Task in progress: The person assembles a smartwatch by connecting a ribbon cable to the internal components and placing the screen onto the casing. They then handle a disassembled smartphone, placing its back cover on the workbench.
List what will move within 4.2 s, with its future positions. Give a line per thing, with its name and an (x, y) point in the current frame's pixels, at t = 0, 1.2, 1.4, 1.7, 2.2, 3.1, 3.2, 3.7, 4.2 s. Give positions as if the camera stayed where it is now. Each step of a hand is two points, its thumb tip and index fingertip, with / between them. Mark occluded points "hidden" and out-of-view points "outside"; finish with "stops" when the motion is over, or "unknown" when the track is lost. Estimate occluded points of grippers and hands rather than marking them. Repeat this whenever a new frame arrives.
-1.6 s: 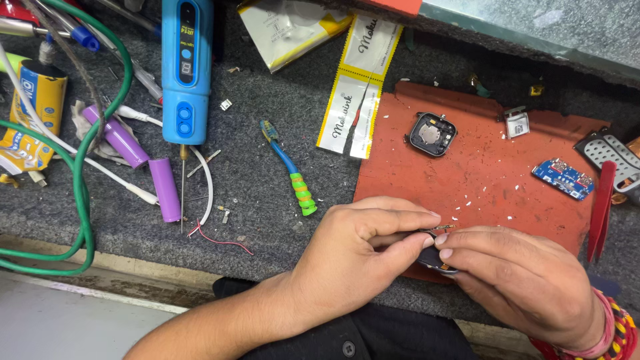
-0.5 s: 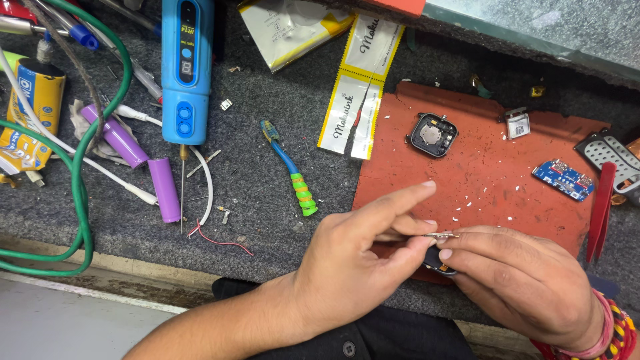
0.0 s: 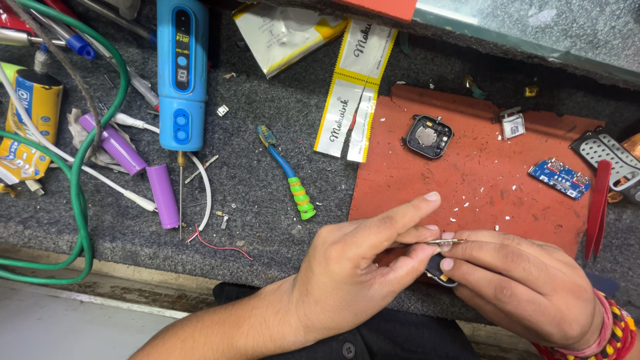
smartwatch screen with attached circuit board: (438, 265) (436, 266) (437, 266) (437, 272) (444, 276) stops
left hand: (424, 253)/(431, 194) (429, 251)/(432, 193) (428, 254)/(430, 198) (426, 256)/(433, 230) (430, 260)/(446, 240) (427, 260)/(439, 222) (429, 265)/(438, 214) (438, 263)/(438, 224) (432, 260)/(440, 234)
right hand: (452, 277)/(450, 259) (451, 277)/(449, 259) (449, 278)/(452, 261) (451, 287)/(450, 269) (462, 293)/(463, 272) (454, 300)/(450, 276) (453, 300)/(450, 274) (467, 312)/(447, 277) (470, 304)/(455, 278)

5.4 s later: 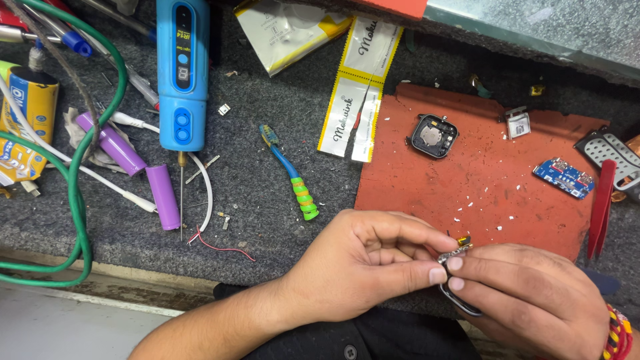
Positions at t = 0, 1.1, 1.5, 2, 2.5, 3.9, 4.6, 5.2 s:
smartwatch screen with attached circuit board: (451, 282) (449, 279) (453, 285) (456, 291) (453, 293) (469, 312) (471, 318) (467, 314)
left hand: (436, 275)/(454, 249) (433, 265)/(449, 240) (430, 274)/(447, 247) (432, 282)/(453, 250) (433, 287)/(453, 254) (443, 326)/(452, 304) (442, 335)/(451, 317) (440, 332)/(447, 314)
right hand: (456, 296)/(459, 280) (464, 299)/(455, 273) (471, 308)/(459, 281) (476, 310)/(464, 284) (471, 308)/(460, 286) (468, 322)/(477, 310) (472, 326)/(478, 317) (472, 324)/(477, 309)

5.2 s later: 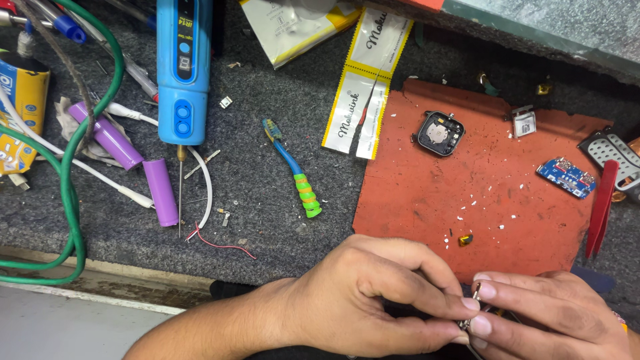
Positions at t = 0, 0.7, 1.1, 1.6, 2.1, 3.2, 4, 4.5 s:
smartwatch screen with attached circuit board: (474, 318) (473, 319) (472, 319) (463, 317) (458, 316) (443, 265) stops
left hand: (449, 337)/(457, 319) (452, 332)/(462, 313) (450, 332)/(464, 313) (446, 322)/(455, 309) (442, 309)/(452, 298) (431, 254)/(440, 229) (433, 263)/(441, 256) (429, 260)/(439, 249)
right hand: (475, 326)/(483, 312) (475, 328)/(481, 312) (474, 327)/(478, 313) (467, 322)/(474, 302) (454, 311)/(462, 306) (450, 288)/(446, 282) (455, 299)/(439, 288) (458, 304)/(444, 283)

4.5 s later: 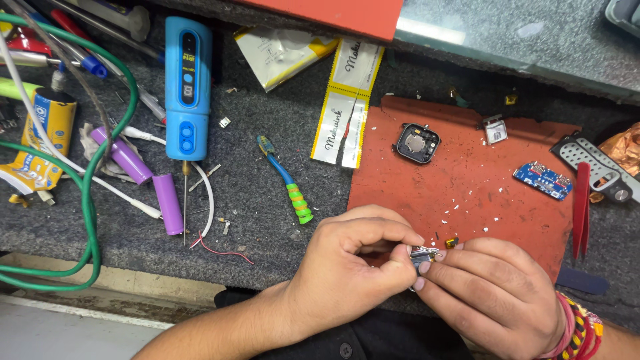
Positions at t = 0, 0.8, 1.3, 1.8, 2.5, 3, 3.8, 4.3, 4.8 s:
smartwatch screen with attached circuit board: (421, 260) (431, 216) (425, 212) (419, 208) (416, 228) (407, 214) (408, 204) (412, 215) (421, 225)
small silver battery: (495, 131) (495, 131) (495, 131) (495, 131) (495, 131) (500, 136) (461, 208) (443, 213) (432, 209)
left hand: (411, 254)/(419, 244) (418, 238)/(421, 205) (423, 207)/(428, 198) (424, 232)/(434, 183) (427, 262)/(437, 203) (418, 248)/(421, 189) (419, 239)/(410, 187) (424, 251)/(410, 172) (427, 249)/(428, 195)
right hand: (439, 294)/(423, 274) (416, 221)/(422, 195) unknown

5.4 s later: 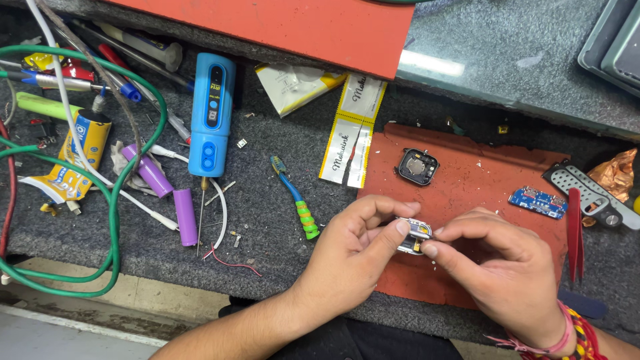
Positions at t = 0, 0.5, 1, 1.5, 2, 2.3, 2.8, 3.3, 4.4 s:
smartwatch screen with attached circuit board: (413, 237) (407, 244) (409, 240) (417, 234) (408, 230) (414, 221) (416, 224) hidden (390, 203)
small silver battery: (422, 235) (433, 232) (440, 217) (433, 210) (433, 210) hidden hidden hidden (426, 208)
left hand: (402, 226)/(409, 213) (401, 228)/(406, 214) (410, 223)/(416, 215) (420, 269)/(422, 205) (412, 249)/(415, 194) (426, 246)/(415, 186) (415, 240)/(422, 184) (405, 239)/(432, 173) (392, 237)/(397, 202)
right hand: (433, 252)/(439, 238) (452, 240)/(451, 230) (454, 228)/(454, 206) (437, 237)/(437, 223) (432, 235)/(431, 220) (432, 223)/(433, 208) (436, 216)/(439, 202) (432, 221)/(433, 199) (426, 223)/(434, 201)

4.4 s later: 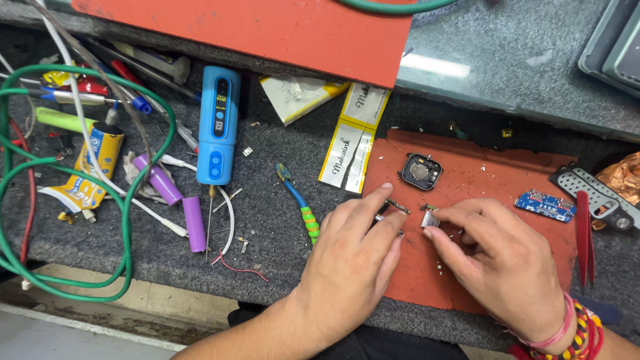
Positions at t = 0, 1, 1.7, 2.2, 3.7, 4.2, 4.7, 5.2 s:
smartwatch screen with attached circuit board: (393, 215) (395, 223) (405, 229) (419, 242) (420, 251) (420, 254) stops
small silver battery: (430, 219) (438, 217) (449, 210) (434, 231) (441, 238) (455, 233) (443, 228) (467, 229)
left hand: (396, 249)/(400, 215) (394, 248)/(399, 229) (403, 254)/(410, 236) (413, 266)/(419, 249) (416, 273)/(422, 257) (415, 273)/(422, 257) (416, 277)/(421, 264) (412, 274)/(417, 262)
right hand: (431, 234)/(438, 213) (441, 228)/(449, 219) (449, 222)/(457, 195) (447, 242)/(442, 215) (458, 236)/(461, 227) (475, 228)/(455, 218) (467, 227)/(454, 213) (464, 240)/(461, 226)

